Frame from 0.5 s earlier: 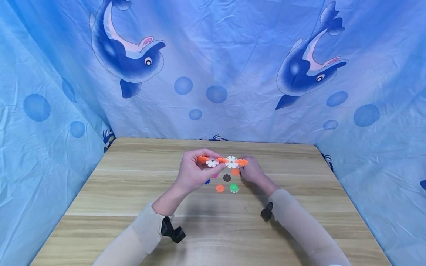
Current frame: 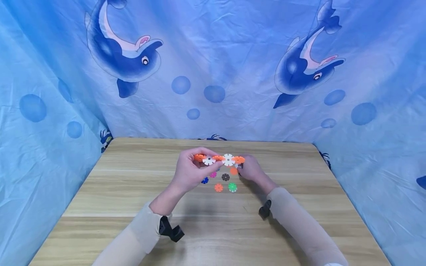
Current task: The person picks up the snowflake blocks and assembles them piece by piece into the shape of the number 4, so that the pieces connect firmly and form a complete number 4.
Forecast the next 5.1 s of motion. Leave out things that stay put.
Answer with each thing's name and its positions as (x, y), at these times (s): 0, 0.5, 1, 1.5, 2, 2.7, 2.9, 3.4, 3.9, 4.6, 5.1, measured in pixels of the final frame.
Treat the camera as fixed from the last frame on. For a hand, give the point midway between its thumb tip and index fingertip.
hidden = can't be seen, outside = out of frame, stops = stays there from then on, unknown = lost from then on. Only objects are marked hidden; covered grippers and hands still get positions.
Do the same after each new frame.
white snowflake block: (238, 166) (239, 166) (245, 156) (248, 150) (247, 153) (244, 158) (245, 160) (246, 161) (247, 161) (246, 162) (245, 166)
right hand: (233, 165) (235, 166) (240, 157) (246, 150) (248, 160) (246, 165) (245, 167) (246, 168) (247, 168) (247, 170) (245, 172)

